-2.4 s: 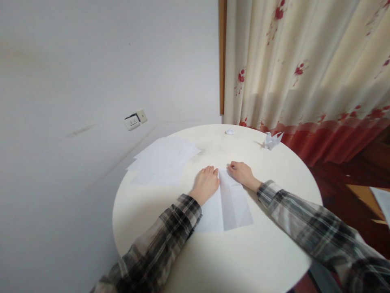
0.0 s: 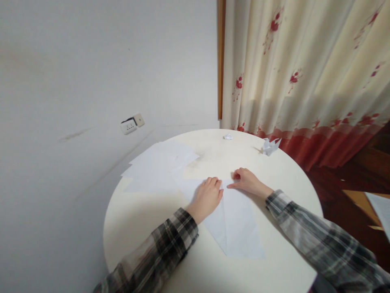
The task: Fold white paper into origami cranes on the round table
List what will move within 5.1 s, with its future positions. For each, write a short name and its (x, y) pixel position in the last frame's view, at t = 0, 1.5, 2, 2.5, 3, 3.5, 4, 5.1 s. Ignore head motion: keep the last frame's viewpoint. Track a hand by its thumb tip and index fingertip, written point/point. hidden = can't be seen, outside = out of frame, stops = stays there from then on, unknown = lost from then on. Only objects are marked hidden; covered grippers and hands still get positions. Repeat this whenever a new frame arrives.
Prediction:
white paper sheet folded into a triangle: (221, 213) (221, 213) (220, 209) (218, 210) (218, 209) (219, 208) (218, 208) (215, 207)
right hand: (229, 186)/(234, 179) (234, 178)/(234, 180) (234, 177)/(234, 172) (235, 178)/(235, 175) (235, 175)/(235, 171) (234, 174)/(236, 175) (235, 175)/(237, 178) (235, 177)/(235, 182)

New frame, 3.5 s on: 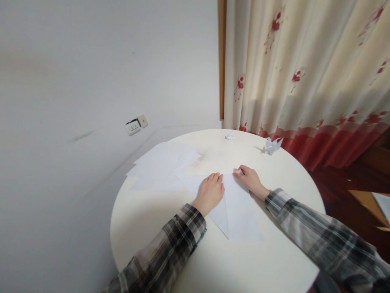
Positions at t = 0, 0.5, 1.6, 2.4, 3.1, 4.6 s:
white paper sheet folded into a triangle: (221, 206) (220, 206) (217, 205) (215, 202) (211, 193) (205, 176)
right hand: (235, 173)/(237, 174) (237, 174)/(238, 177) (237, 175)/(237, 181) (238, 176)/(237, 182) (234, 175)/(239, 184) (232, 178)/(238, 188)

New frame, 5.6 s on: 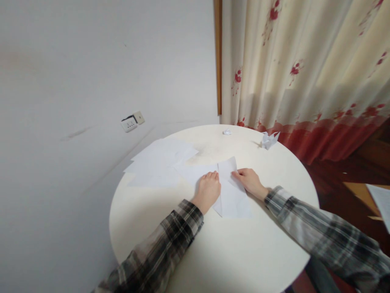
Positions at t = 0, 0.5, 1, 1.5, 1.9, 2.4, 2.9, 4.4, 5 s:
white paper strip: (232, 189) (232, 188) (231, 187) (231, 187) (232, 187) (232, 187) (231, 182) (230, 177) (231, 176)

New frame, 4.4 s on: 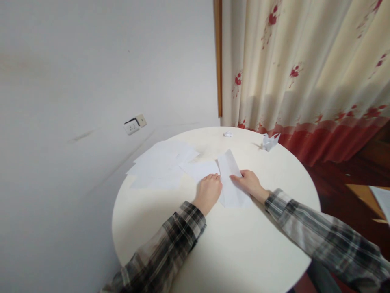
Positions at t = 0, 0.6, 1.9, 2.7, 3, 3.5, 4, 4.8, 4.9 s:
white paper strip: (232, 180) (233, 179) (232, 174) (230, 170) stops

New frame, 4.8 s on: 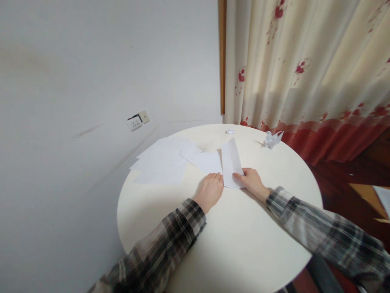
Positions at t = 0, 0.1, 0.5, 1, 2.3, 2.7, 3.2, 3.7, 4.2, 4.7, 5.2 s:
white paper sheet folded into a triangle: (207, 162) (207, 162) (206, 163) (198, 170) (199, 171) (200, 169) (200, 167) (201, 167) (207, 163) stops
right hand: (235, 174)/(237, 179) (235, 174)/(237, 179) (234, 173)/(236, 175) (231, 172)/(234, 173) (233, 171)/(234, 171) (231, 173)/(234, 172) stops

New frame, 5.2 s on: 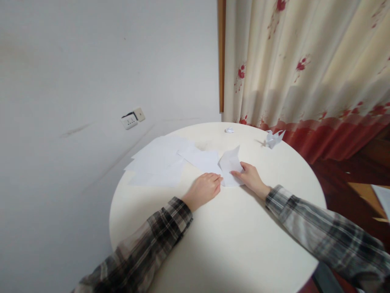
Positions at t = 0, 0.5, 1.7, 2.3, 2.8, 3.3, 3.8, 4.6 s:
white paper sheet folded into a triangle: (205, 160) (204, 161) (202, 161) (204, 160) (205, 160) (210, 163) (211, 163) (222, 176)
white paper strip: (230, 167) (231, 167) (230, 166) (230, 163) (231, 163) (237, 159) (241, 154) (224, 142)
left hand: (219, 185)/(224, 180) (219, 185)/(224, 181) (220, 185)/(224, 182) (219, 184)/(225, 179) (219, 188)/(224, 182) (217, 185)/(221, 187) (221, 187)/(217, 175) (206, 195)/(212, 187)
right hand: (232, 172)/(234, 170) (233, 172)/(234, 170) (232, 172)/(235, 172) (232, 173)/(235, 167) (233, 174)/(236, 166) (241, 168)/(245, 158) (234, 173)/(236, 164) (232, 150)/(234, 145)

